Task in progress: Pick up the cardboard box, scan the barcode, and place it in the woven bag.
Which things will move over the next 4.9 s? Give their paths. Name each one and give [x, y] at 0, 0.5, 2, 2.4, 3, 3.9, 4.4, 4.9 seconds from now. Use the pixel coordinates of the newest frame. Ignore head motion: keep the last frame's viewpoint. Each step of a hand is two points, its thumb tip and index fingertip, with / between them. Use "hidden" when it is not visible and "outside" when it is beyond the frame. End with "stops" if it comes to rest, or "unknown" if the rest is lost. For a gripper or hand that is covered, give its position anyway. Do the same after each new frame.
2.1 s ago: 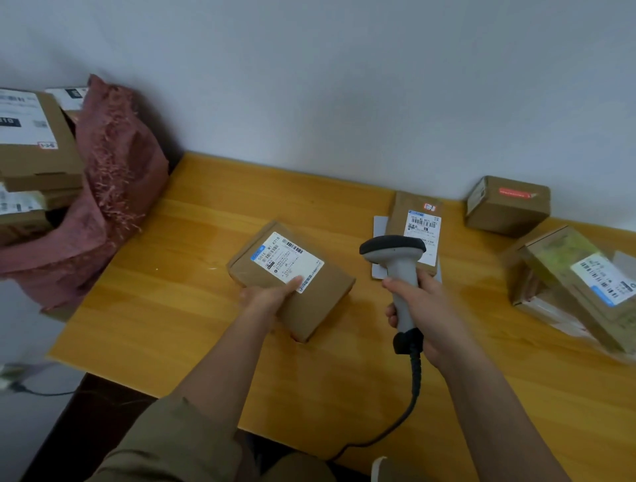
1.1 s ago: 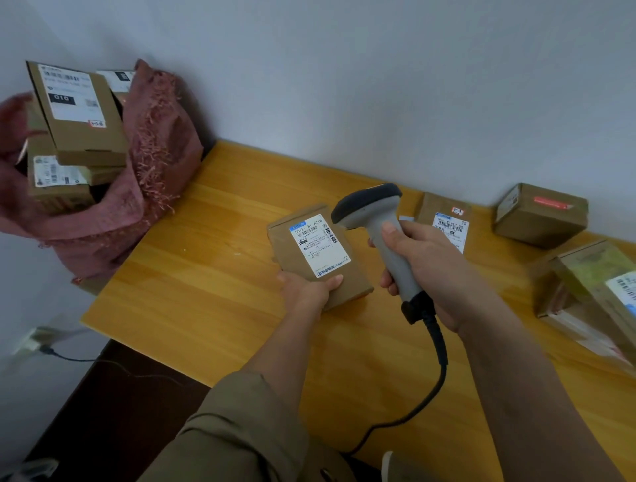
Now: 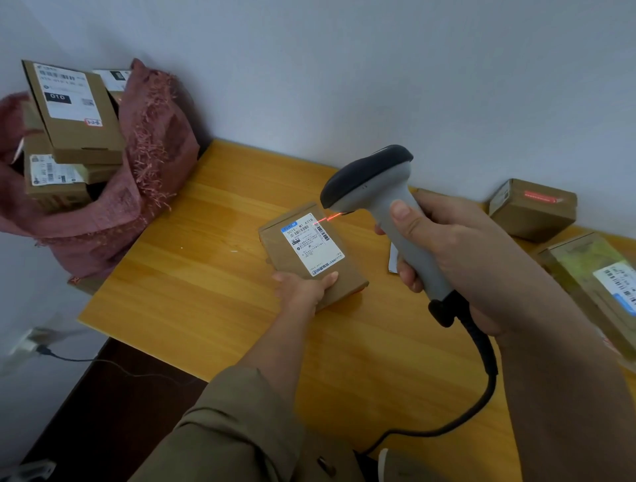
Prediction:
gray corded barcode scanner: [396, 214] [392, 214] [100, 145] outside outside outside [53, 80] [153, 159]
wide cardboard box with blue-white label: [313, 254] [311, 254] outside outside outside outside outside outside
reddish woven bag: [111, 199] [111, 199] [111, 199] [111, 199] [147, 246] [121, 222] [141, 223] [152, 241]
left hand: [338, 272]/[292, 276] [334, 273]/[291, 278] [4, 153]/[60, 158] outside outside/[4, 145] outside outside outside
right hand: [387, 198]/[376, 231] [367, 214]/[372, 225] [38, 155]/[117, 129] outside outside outside [38, 94]/[53, 80] [129, 165]/[152, 165]

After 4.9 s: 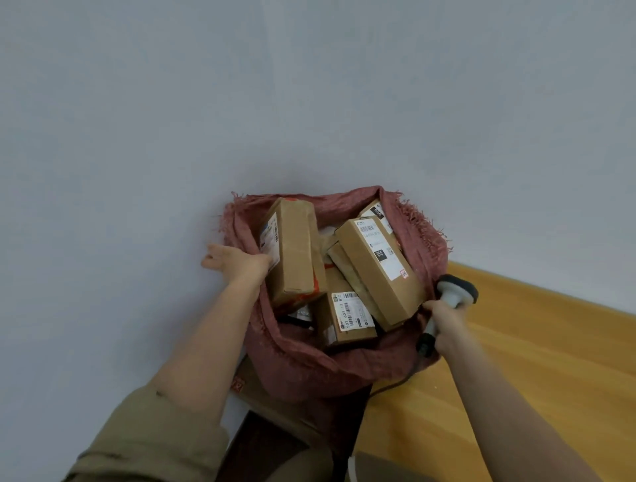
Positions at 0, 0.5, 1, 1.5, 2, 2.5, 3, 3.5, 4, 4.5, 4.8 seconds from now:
gray corded barcode scanner: [449, 301] [466, 209] [455, 231] [485, 194] [462, 188] [459, 223] [485, 304] [490, 331] outside outside outside
reddish woven bag: [333, 353] [319, 313] [324, 326] [317, 315] [316, 318] [320, 326] [315, 333] [313, 346] [295, 317] [287, 290] [287, 290]
left hand: [268, 257]/[210, 247] [232, 233]/[237, 220] [217, 231]/[223, 220] [211, 190]/[218, 201] [219, 192]/[231, 217] [263, 228]/[248, 230] [265, 268]/[190, 246] [253, 359]/[235, 352] [312, 370]/[249, 358] [450, 427]/[406, 403] [619, 435]/[580, 418]
right hand: [423, 305]/[433, 302] [437, 219]/[449, 218] [433, 247]/[440, 247] [449, 202]/[459, 204] [432, 198]/[439, 198] [430, 230]/[437, 232] [445, 312]/[460, 309] [460, 326]/[463, 326] [598, 441]/[591, 434] outside outside

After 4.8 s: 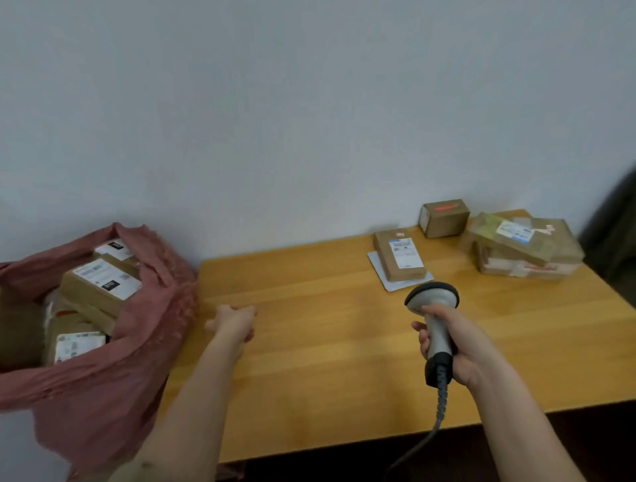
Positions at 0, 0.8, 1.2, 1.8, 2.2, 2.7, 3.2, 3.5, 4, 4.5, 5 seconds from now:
gray corded barcode scanner: [436, 320] [490, 241] [467, 240] [440, 234] [409, 238] [419, 228] [430, 223] [429, 221] [361, 231] [242, 261] [235, 260]
narrow cardboard box with label and red sticker: [399, 254] [399, 254] [400, 253] [387, 275] [362, 295] [366, 293] [371, 290] [354, 281] [243, 252] [19, 313] [41, 320]
left hand: [252, 310]/[238, 312] [392, 265]/[377, 262] [430, 264]/[386, 254] [397, 285]/[382, 293] [372, 305]/[365, 313] [375, 304]/[367, 315] [379, 303]/[370, 312] [358, 295]/[348, 303] [269, 284]/[239, 286] [56, 325]/[9, 347] [85, 327]/[70, 338]
right hand: [416, 310]/[415, 315] [477, 238]/[479, 237] [457, 241]/[458, 238] [432, 236]/[431, 235] [404, 236]/[400, 244] [411, 224]/[409, 234] [421, 218]/[418, 229] [417, 230]/[416, 231] [348, 241]/[349, 238] [223, 274]/[227, 269] [218, 273]/[222, 269]

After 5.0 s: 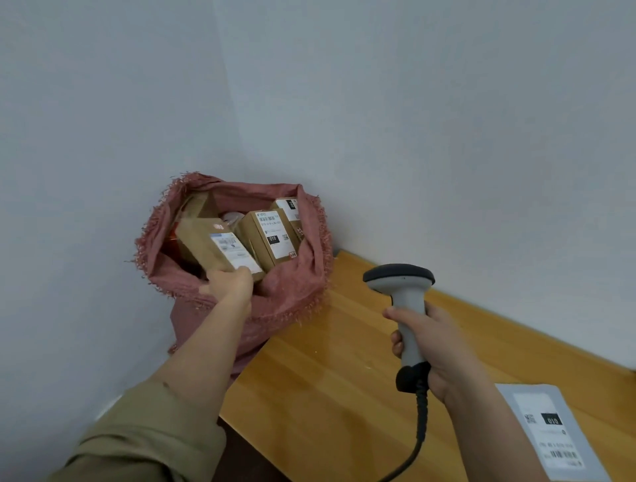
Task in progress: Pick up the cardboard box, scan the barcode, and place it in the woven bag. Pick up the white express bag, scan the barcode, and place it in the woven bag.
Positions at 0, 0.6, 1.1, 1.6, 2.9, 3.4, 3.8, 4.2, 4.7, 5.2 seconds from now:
gray corded barcode scanner: [407, 306] [513, 353] outside outside outside outside outside [621, 461] [520, 474] [408, 390]
white express bag: [552, 432] [552, 432] [559, 431] [529, 433] [515, 455] [512, 451] [510, 450] [484, 454] [394, 432] [300, 328]
left hand: [241, 272]/[227, 271] [341, 281]/[344, 267] [531, 419]/[519, 403] outside/[537, 447] outside/[476, 439] [525, 476]/[481, 448] [514, 475]/[482, 455] [474, 474]/[471, 461] [373, 459]/[374, 438] [264, 361]/[266, 349]
right hand: [382, 309]/[386, 304] [485, 348]/[488, 344] outside outside outside/[632, 450] outside outside [600, 450]/[597, 457] [496, 468]/[496, 472] [369, 390]/[382, 383]

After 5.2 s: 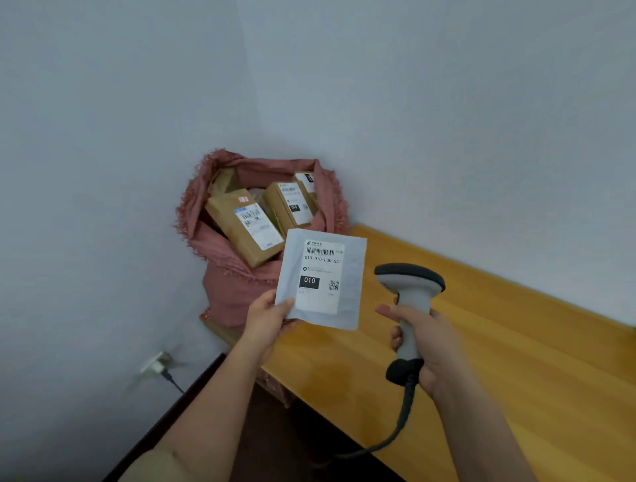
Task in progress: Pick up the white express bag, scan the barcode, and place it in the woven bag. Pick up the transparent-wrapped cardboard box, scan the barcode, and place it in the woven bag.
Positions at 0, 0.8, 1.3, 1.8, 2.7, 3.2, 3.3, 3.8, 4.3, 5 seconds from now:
gray corded barcode scanner: [413, 307] [363, 206] [381, 225] [532, 346] outside outside outside outside outside outside
white express bag: [321, 278] [243, 178] [243, 178] [243, 178] hidden hidden hidden hidden hidden hidden
left hand: [292, 300]/[292, 291] [265, 192]/[249, 190] [267, 205]/[271, 201] [366, 271]/[368, 267] outside outside outside outside outside outside
right hand: [381, 307]/[392, 305] [342, 210]/[345, 211] [361, 228]/[360, 228] [496, 337]/[499, 336] outside outside outside outside outside outside

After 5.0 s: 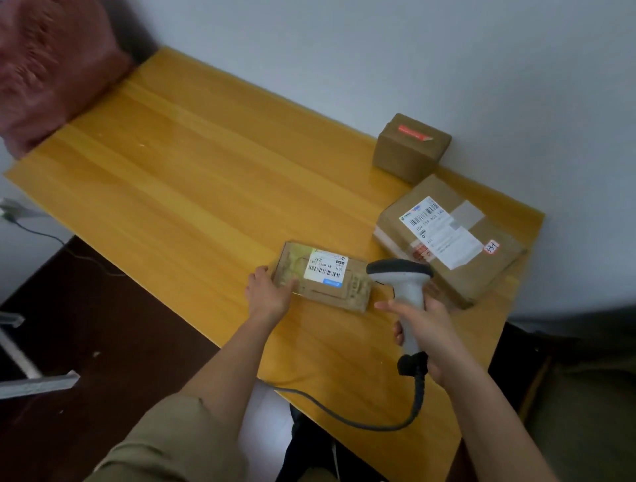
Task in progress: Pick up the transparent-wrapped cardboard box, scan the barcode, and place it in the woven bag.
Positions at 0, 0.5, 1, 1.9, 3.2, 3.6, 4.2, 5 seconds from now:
gray corded barcode scanner: [407, 297] [383, 303] [384, 319] [396, 314] [400, 266] [416, 255] [447, 256] [317, 267]
transparent-wrapped yellowish cardboard box: [323, 276] [332, 297] [340, 298] [320, 297] [295, 251] [289, 250] [292, 254] [239, 244]
left hand: [296, 277]/[266, 269] [317, 318]/[299, 312] [313, 314]/[306, 273] [310, 305]/[263, 289] [279, 291]/[240, 246] [267, 292]/[229, 244] [291, 280]/[243, 267] [179, 274]/[188, 269]
right hand: [379, 302]/[383, 297] [365, 304]/[367, 299] [365, 321]/[369, 315] [376, 314]/[382, 310] [393, 257]/[381, 272] [412, 246]/[391, 264] [415, 250]/[410, 252] [275, 277]/[293, 261]

